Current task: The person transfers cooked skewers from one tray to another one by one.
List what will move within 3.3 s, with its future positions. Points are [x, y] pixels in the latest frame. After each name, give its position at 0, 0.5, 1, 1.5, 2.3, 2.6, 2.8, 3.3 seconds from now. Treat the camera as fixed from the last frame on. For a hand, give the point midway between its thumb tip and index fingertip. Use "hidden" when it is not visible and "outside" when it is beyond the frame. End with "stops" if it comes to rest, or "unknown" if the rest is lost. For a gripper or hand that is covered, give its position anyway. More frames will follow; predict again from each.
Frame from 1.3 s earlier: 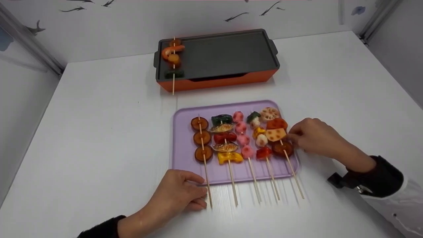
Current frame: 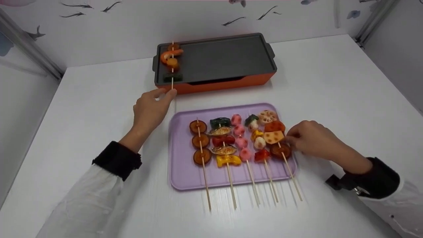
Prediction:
shrimp, mushroom and green pepper skewer: [172, 66] [173, 67] [170, 66] [167, 66] [170, 117] [173, 139] [179, 150] [181, 156]
left hand: [175, 92] [180, 90] [178, 87] [176, 97] [180, 152] [183, 174] [187, 184] [191, 190]

